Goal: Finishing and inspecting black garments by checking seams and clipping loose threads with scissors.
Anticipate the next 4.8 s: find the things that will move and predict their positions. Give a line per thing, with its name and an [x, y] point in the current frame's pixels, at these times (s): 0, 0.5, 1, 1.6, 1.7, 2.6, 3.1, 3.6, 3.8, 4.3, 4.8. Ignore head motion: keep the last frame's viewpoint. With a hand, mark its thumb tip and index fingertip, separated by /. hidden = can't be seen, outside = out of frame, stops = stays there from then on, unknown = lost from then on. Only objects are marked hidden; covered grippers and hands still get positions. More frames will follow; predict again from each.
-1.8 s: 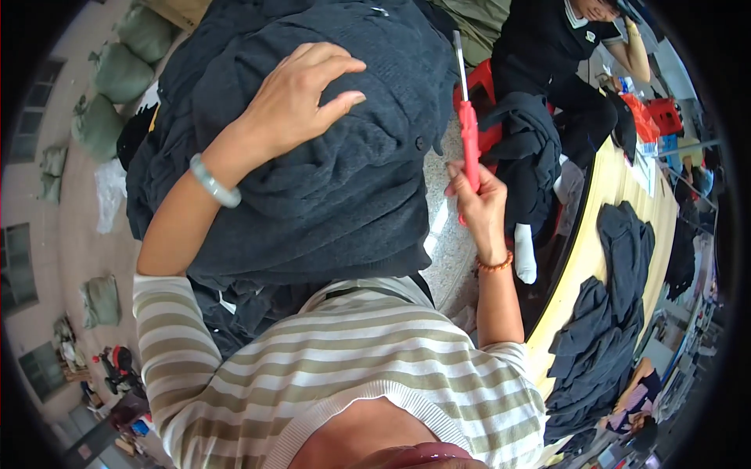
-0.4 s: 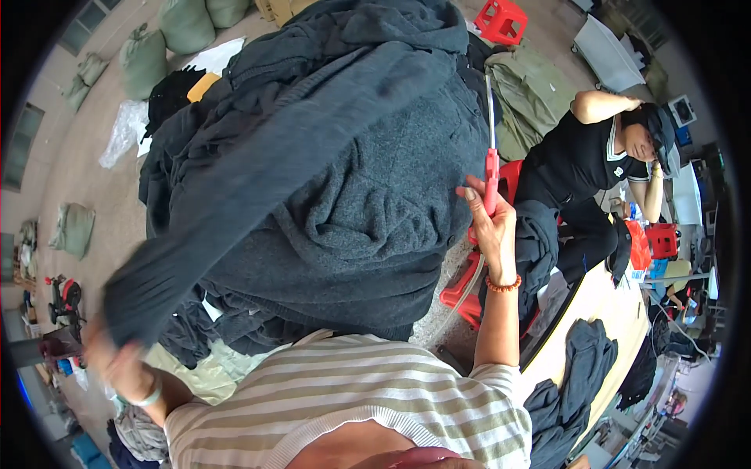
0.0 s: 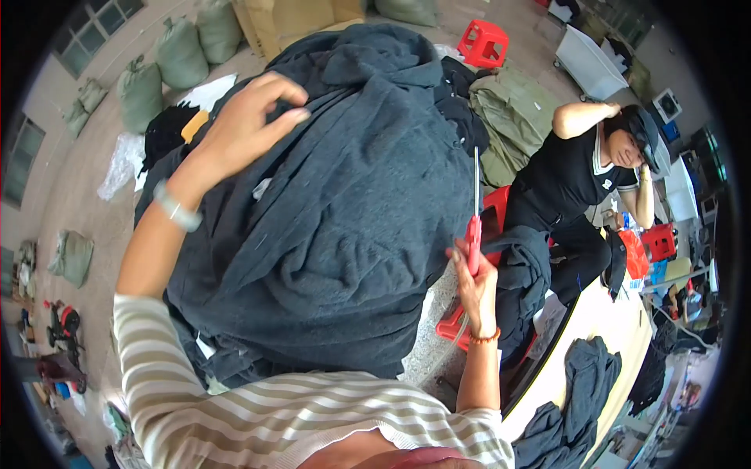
red air blow gun: [474, 239] [483, 291] [472, 285] [390, 362] [383, 374] [344, 284] [347, 278] [306, 201] [301, 198] [302, 361] [268, 398]
dark gray buttoned cardigan: [311, 117] [356, 50] [263, 237] [208, 287] [228, 285] [212, 296] [239, 246] [229, 252] [225, 254] [175, 323] [175, 323]
left hand: [301, 119]/[298, 104] [309, 34]/[302, 30] [239, 351]/[247, 326] [315, 251]/[299, 202] [269, 228]/[267, 203] [268, 165]/[247, 116] [284, 112]/[286, 103] [257, 118]/[262, 101] [252, 120]/[257, 107] [261, 254]/[266, 220] [244, 335]/[240, 315]
right hand: [454, 254]/[459, 242] [466, 302]/[469, 296] [459, 295]/[468, 300] [382, 366]/[401, 360] [377, 374]/[399, 367] [356, 303]/[376, 281] [359, 297]/[375, 272] [318, 225]/[341, 201] [314, 223]/[338, 200] [328, 375]/[327, 351] [289, 404]/[285, 389]

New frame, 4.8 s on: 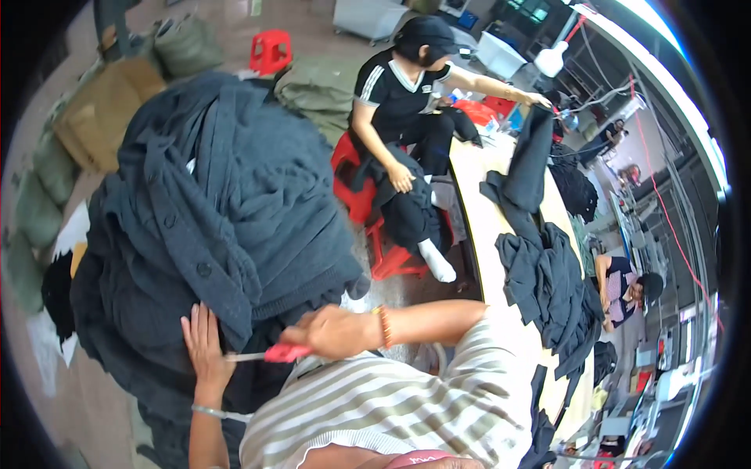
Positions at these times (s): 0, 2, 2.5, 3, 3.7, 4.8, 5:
red air blow gun: [285, 353] hidden [245, 394] stops
dark gray buttoned cardigan: [170, 246] [194, 158] [248, 80] [224, 190] [212, 240] [211, 258] [209, 260]
left hand: [229, 339]/[214, 313] [52, 205]/[50, 192] unknown
right hand: [306, 350]/[292, 339] [279, 103]/[285, 74] [384, 35]/[388, 3] [107, 49]/[118, 4] [300, 303]/[279, 279] [352, 189]/[343, 170] [334, 219]/[323, 179]

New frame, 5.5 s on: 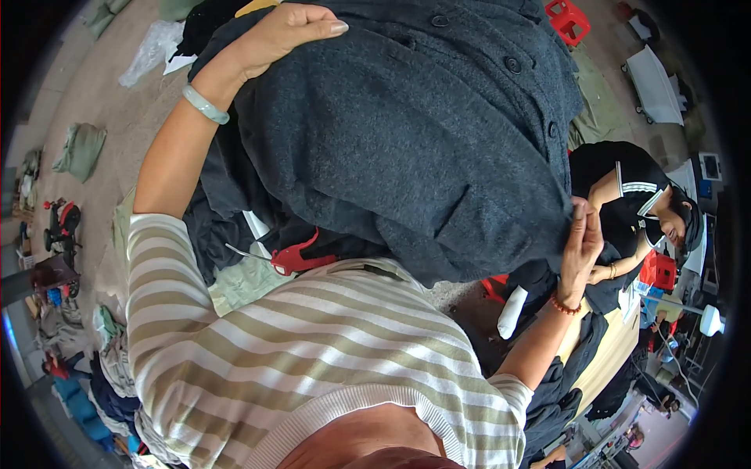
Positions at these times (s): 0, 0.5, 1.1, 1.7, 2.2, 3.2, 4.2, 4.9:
dark gray buttoned cardigan: [417, 135] [410, 127] [449, 140] [453, 124] [453, 122] [454, 122] [457, 147] [462, 141]
left hand: [328, 34]/[325, 43] [346, 20]/[339, 31] [366, 79]/[370, 51] [403, 22]/[407, 15] [391, 23]/[392, 24] [384, 39]/[401, 40] [481, 88]/[483, 74] [473, 78]/[475, 78]
right hand: [574, 207]/[569, 200] [588, 174]/[594, 157] [395, 71]/[393, 55] [403, 64]/[408, 63] [412, 54]/[421, 46] [414, 71]/[412, 54] [470, 132]/[475, 120] [484, 109]/[499, 97]

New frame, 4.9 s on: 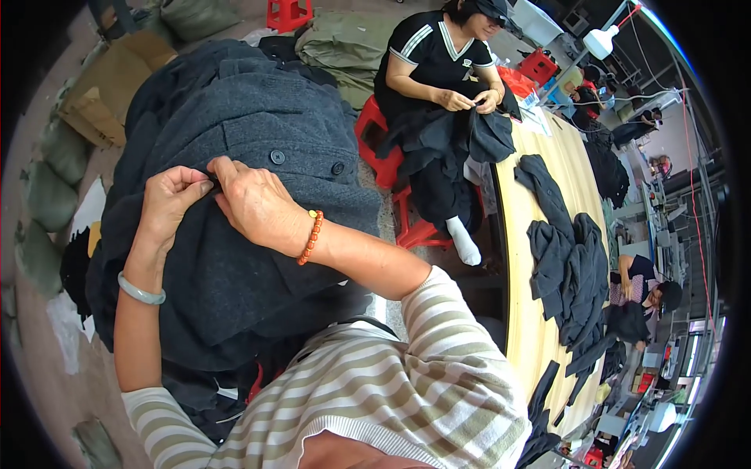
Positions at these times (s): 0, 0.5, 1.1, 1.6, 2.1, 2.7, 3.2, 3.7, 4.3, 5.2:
dark gray buttoned cardigan: [241, 229] [240, 231] [238, 228] [259, 217] [263, 215] [268, 209] [264, 218] [268, 222] [272, 211] [271, 221]
left hand: [205, 183]/[207, 180] [201, 201]/[205, 189] [214, 189]/[215, 180] [276, 184]/[275, 180] [267, 177]/[266, 177] [268, 200]/[277, 180] [257, 191]/[263, 185] [308, 190]/[319, 180] [328, 174]/[326, 162] [331, 179]/[328, 180]
right hand: [223, 198]/[221, 178] [227, 206]/[224, 192] [284, 212]/[284, 197] [297, 205]/[296, 193] [289, 196]/[286, 173] [281, 198]/[283, 173] [291, 206]/[277, 186] [355, 220]/[354, 210] [346, 209]/[345, 200] [340, 195]/[348, 172]

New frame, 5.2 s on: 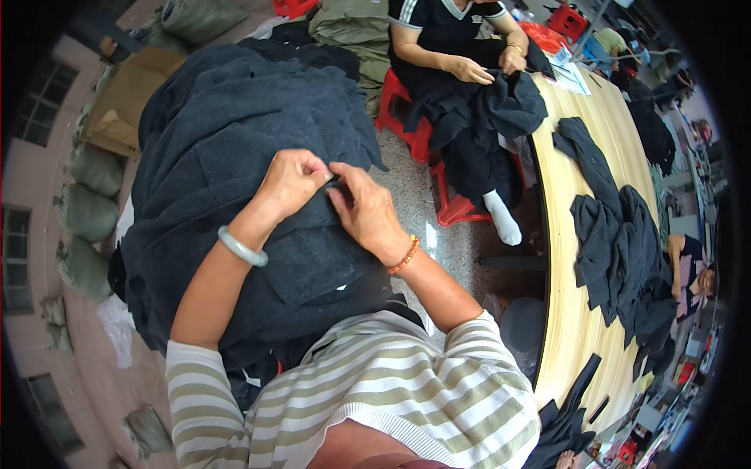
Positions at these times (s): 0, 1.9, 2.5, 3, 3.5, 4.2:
right hand: [333, 192]/[336, 166] [271, 221]/[267, 215] [292, 234]/[291, 232] [297, 245]/[295, 239] stops

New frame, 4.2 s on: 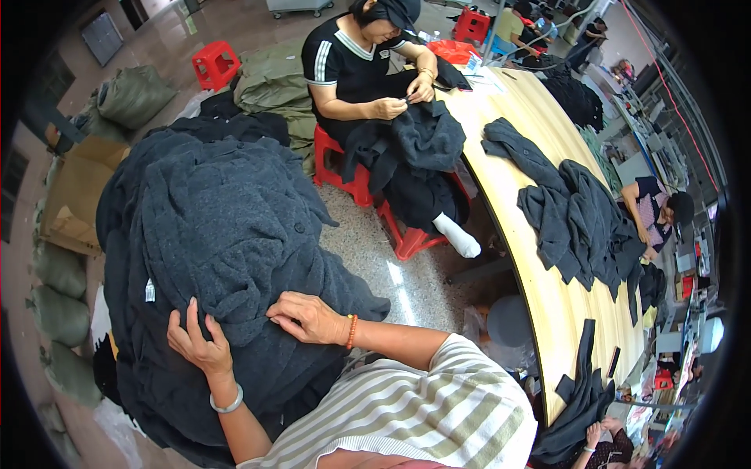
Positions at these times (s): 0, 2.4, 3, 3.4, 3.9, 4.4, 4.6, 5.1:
dark gray buttoned cardigan: [133, 270] [156, 412] [145, 384] outside [114, 417] [167, 313] [199, 318] [193, 315]
right hand: [278, 321]/[273, 314] [142, 305]/[121, 292] outside/[164, 468] [169, 416]/[121, 415] [94, 177]/[64, 171] unknown

